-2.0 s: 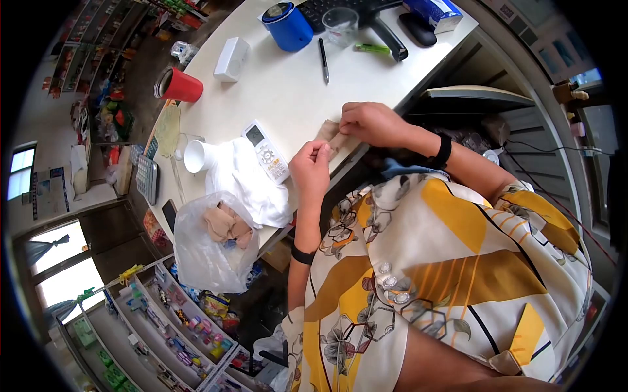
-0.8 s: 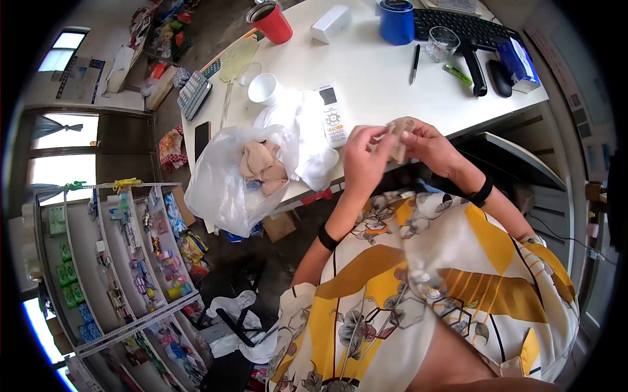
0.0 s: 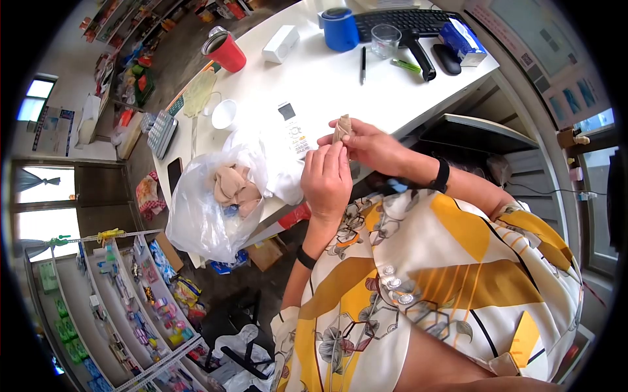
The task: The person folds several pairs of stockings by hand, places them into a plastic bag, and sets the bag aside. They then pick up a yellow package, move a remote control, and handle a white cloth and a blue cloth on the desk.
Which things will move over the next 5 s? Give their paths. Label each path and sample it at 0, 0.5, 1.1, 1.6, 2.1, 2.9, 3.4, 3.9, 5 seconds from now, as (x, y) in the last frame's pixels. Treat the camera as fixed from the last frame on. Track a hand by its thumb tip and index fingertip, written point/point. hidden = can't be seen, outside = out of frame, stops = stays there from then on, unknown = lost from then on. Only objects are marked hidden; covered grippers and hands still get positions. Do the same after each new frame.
beige stockings: (342, 129) (347, 140) (344, 134) (345, 129) (341, 131) (349, 117) (340, 116) (337, 110) (245, 182)
left hand: (341, 150)/(337, 143) (340, 145)/(336, 143) (345, 141)/(343, 140) (335, 136)/(331, 136) (334, 137)/(329, 131) (342, 131)/(345, 129) (340, 136)/(335, 134) (347, 143)/(335, 141) (222, 229)/(202, 226)
right hand: (343, 135)/(328, 128) (349, 137)/(335, 131) (349, 134)/(341, 135) (350, 130)/(343, 133) (348, 127)/(342, 135) (356, 108)/(344, 111) (347, 106)/(335, 112) (349, 105)/(343, 108) (239, 169)/(241, 139)

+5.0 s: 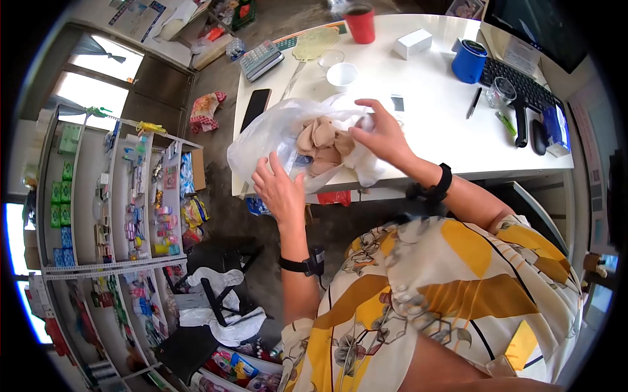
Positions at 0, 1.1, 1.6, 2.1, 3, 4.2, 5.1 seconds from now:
translucent plastic bag of stockings: (297, 143) (300, 327) (275, 362) (260, 384) (278, 377) (278, 385) (287, 385)
left hand: (292, 172)/(277, 159) (297, 358)/(295, 352) (275, 386)/(275, 381) outside/(266, 390) (278, 369)/(273, 367) (274, 383)/(269, 381) (264, 380)/(259, 376)
right hand: (348, 129)/(358, 104) (306, 293)/(272, 294) (278, 317)/(279, 313) (234, 358)/(231, 353) (258, 366)/(271, 363) (272, 366)/(264, 372) (281, 370)/(279, 371)

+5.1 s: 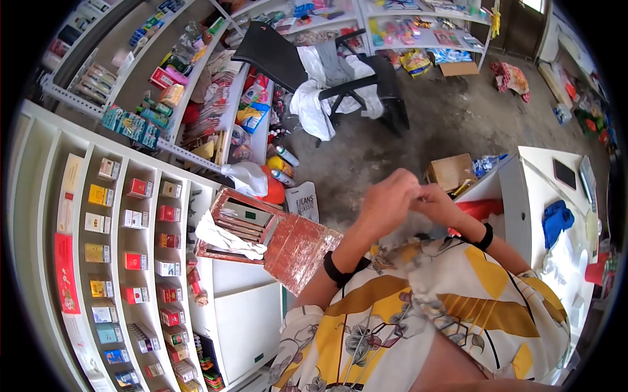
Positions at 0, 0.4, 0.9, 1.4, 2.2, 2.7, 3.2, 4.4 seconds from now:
translucent plastic bag of stockings: (410, 223) (416, 221) (399, 224) (390, 224) (338, 165) (259, 132) (197, 123) hidden
flat yellow package: (203, 152) (203, 152) (203, 152) (203, 152) (203, 152) (203, 152) (203, 152) (299, 82)
left hand: (414, 191)/(413, 182) (410, 208)/(406, 202) (392, 199)/(397, 188) (387, 204)/(391, 198) (323, 166)/(327, 160) (258, 137)/(257, 136) (190, 126)/(190, 128) (289, 97)/(293, 97)
right hand: (406, 206)/(399, 201) (413, 202)/(411, 208) (408, 224)/(408, 224) (403, 206)/(399, 201) (379, 152)/(376, 148) (380, 91)/(378, 91) (352, 78)/(352, 78) (351, 103)/(352, 111)

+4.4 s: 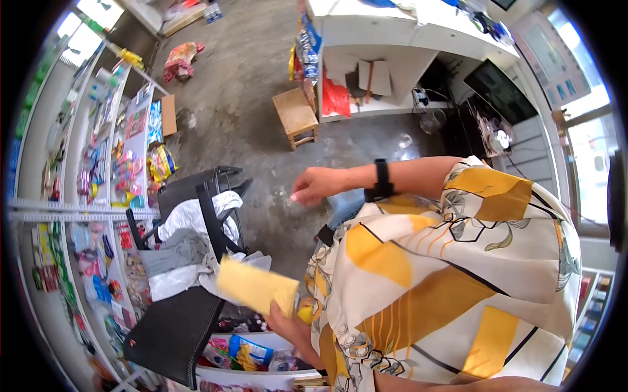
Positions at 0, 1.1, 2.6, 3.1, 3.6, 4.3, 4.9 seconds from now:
flat yellow package: (257, 286) (368, 47) (399, 51) (399, 51) (399, 51) hidden hidden
left hand: (272, 303)/(266, 297) (372, 78)/(362, 77) unknown
right hand: (292, 199)/(296, 201) (364, 64)/(356, 65) unknown

